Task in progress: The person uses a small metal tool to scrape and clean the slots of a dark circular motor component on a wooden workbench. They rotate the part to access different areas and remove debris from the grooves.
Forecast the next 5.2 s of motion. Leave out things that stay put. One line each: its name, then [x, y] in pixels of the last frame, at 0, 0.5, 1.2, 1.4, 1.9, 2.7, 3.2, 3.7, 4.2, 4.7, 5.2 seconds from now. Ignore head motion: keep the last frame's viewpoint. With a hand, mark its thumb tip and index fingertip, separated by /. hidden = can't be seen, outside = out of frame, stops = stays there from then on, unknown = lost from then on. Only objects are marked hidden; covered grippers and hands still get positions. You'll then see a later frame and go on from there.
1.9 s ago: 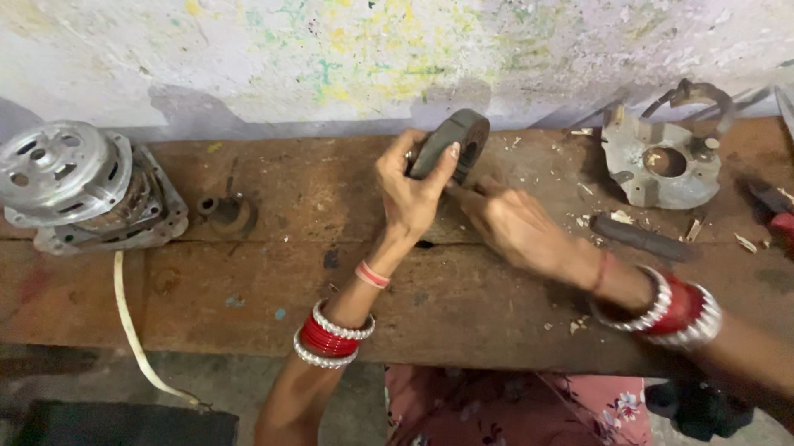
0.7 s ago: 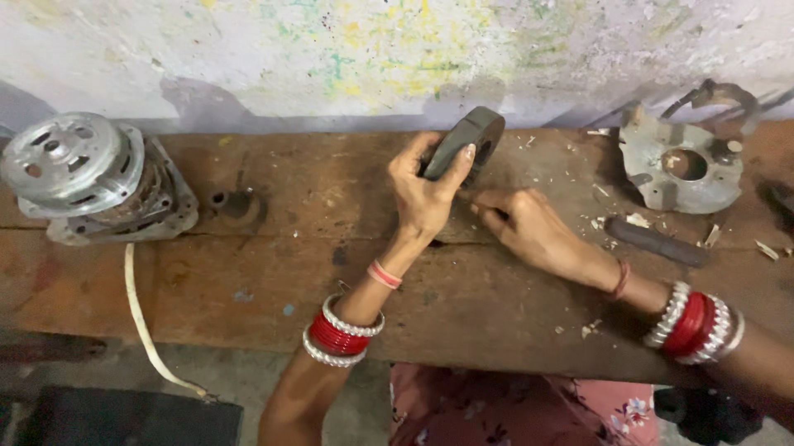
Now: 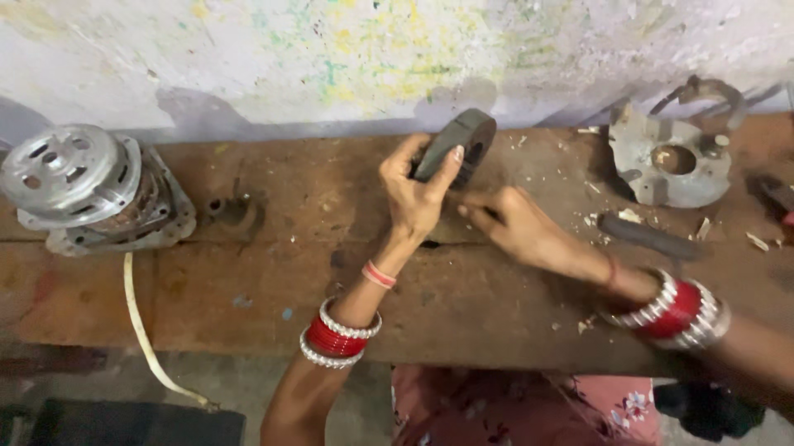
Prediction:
dark ring-shaped motor stator core: [460, 146] [459, 147] [464, 147] [466, 149] [455, 161] [457, 158] [472, 147] stops
small thin metal scraping tool: [476, 207] [462, 188] [468, 177] [467, 174] hidden hidden [484, 204] [461, 191] hidden hidden hidden
left hand: [455, 149]/[444, 153] [457, 151]/[447, 152] [461, 148]/[453, 148] [461, 150]/[454, 145] [477, 241]/[451, 222] [469, 258]/[458, 251] [469, 145]/[460, 166] [453, 123]/[450, 156] [457, 124]/[456, 159] [461, 123]/[453, 158] [456, 128]/[450, 162]
right hand: [465, 207]/[446, 192] [482, 208]/[462, 192] [487, 205]/[458, 177] [490, 206]/[459, 172] [482, 209]/[454, 173] [489, 208]/[451, 167] [469, 208]/[456, 195] [493, 209]/[455, 178] [503, 216]/[467, 177] [490, 207]/[457, 171] [503, 212]/[465, 181]

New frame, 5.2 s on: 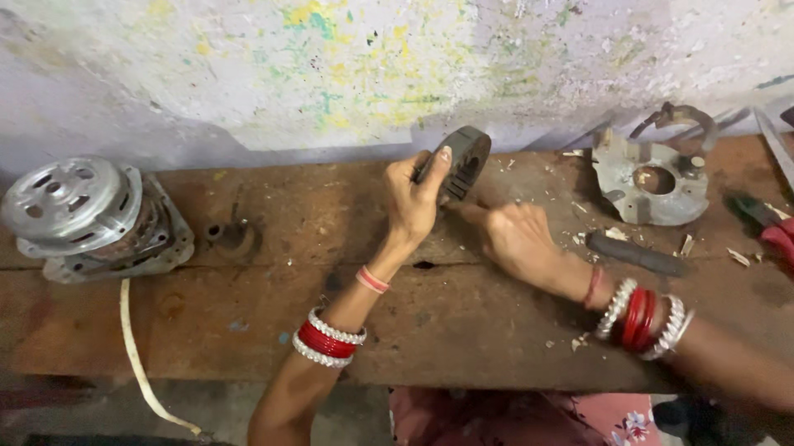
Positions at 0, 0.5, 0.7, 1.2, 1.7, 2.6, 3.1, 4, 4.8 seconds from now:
small thin metal scraping tool: hidden hidden hidden hidden [467, 195] [454, 201] [445, 196] stops
left hand: [445, 151]/[440, 183] [441, 155]/[435, 186] [444, 152]/[439, 182] [441, 154]/[439, 183] [433, 169]/[434, 178] [441, 158]/[442, 178] [439, 157]/[442, 172] [427, 157]/[429, 183] [432, 160]/[433, 185]
right hand: [493, 229]/[456, 200] [480, 222]/[451, 195] [487, 227]/[451, 198] [494, 221]/[455, 189] [488, 206]/[467, 183] [465, 210]/[450, 184] [465, 209]/[447, 192] [468, 224]/[445, 198] [473, 224]/[445, 200]

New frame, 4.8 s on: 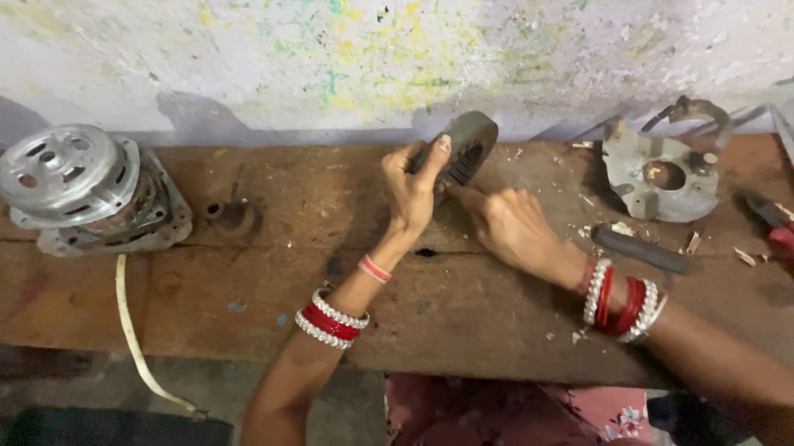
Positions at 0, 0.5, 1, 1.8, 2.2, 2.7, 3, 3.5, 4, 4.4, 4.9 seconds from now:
right hand: [478, 209]/[451, 184] [484, 217]/[456, 186] [477, 210]/[447, 175] [472, 213]/[444, 181] [474, 209]/[444, 178] [471, 210]/[449, 182] [475, 208]/[446, 175] [479, 208]/[447, 168] [480, 213]/[450, 170] [480, 212]/[445, 169] [482, 215]/[450, 176]

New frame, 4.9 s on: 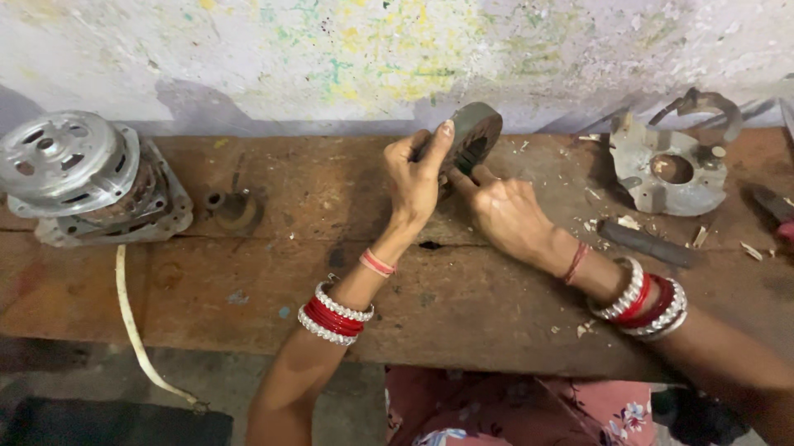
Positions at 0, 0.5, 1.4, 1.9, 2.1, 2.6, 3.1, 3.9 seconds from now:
left hand: [444, 130]/[446, 158] [447, 126]/[443, 162] [449, 127]/[448, 160] [444, 125]/[447, 156] [448, 124]/[449, 155] [450, 135]/[450, 152] [450, 137]/[451, 152] [461, 130]/[451, 149]
right hand: [488, 212]/[457, 172] [485, 215]/[455, 168] [482, 215]/[453, 165] [484, 211]/[453, 164] [481, 216]/[455, 172] [481, 206]/[456, 163] [479, 196]/[460, 165] [475, 214]/[451, 176]

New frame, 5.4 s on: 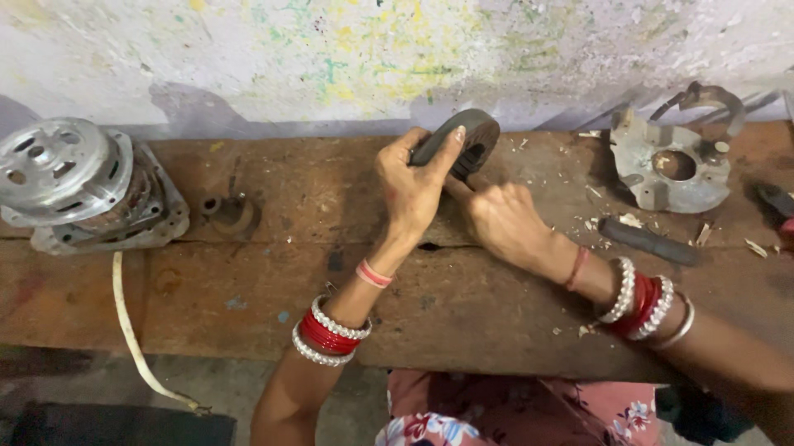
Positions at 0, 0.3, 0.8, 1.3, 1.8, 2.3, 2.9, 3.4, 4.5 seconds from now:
small thin metal scraping tool: hidden hidden hidden hidden hidden [477, 199] [464, 197] [487, 179] [468, 192]
left hand: [460, 130]/[450, 150] [459, 132]/[449, 151] [455, 132]/[450, 149] [459, 131]/[450, 151] [461, 128]/[450, 149] [457, 134]/[453, 152] [452, 137]/[450, 160] [446, 135]/[444, 161] [432, 123]/[434, 160]
right hand: [479, 217]/[452, 175] [481, 221]/[454, 177] [483, 220]/[455, 178] [481, 216]/[453, 173] [474, 206]/[456, 179] [474, 201]/[455, 175] [470, 207]/[453, 177] [492, 186]/[475, 158] [468, 198]/[451, 175]

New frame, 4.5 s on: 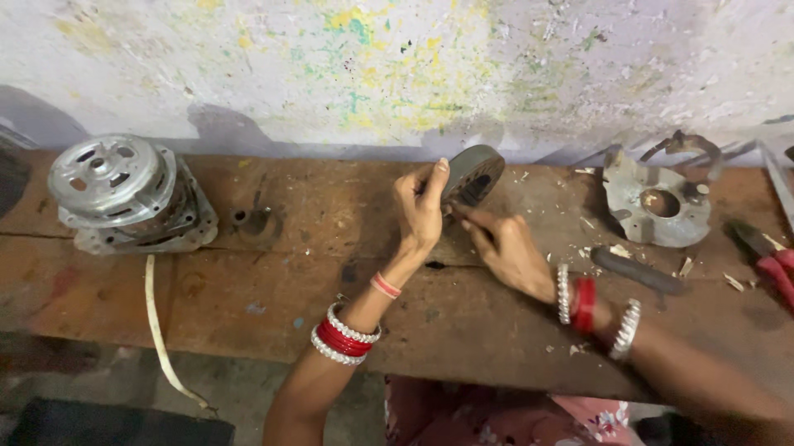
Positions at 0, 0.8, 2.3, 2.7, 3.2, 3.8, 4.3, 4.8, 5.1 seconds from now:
small thin metal scraping tool: [471, 222] [477, 224] [467, 226] [457, 208] [457, 217] [473, 209] [460, 200] [461, 206] [466, 213]
right hand: [471, 227]/[456, 205] [469, 223]/[457, 205] [467, 231]/[456, 201] [486, 245]/[459, 207] [492, 245]/[462, 205] [477, 217]/[461, 189] [491, 231]/[468, 198] [489, 241]/[464, 199] [492, 241]/[466, 202]

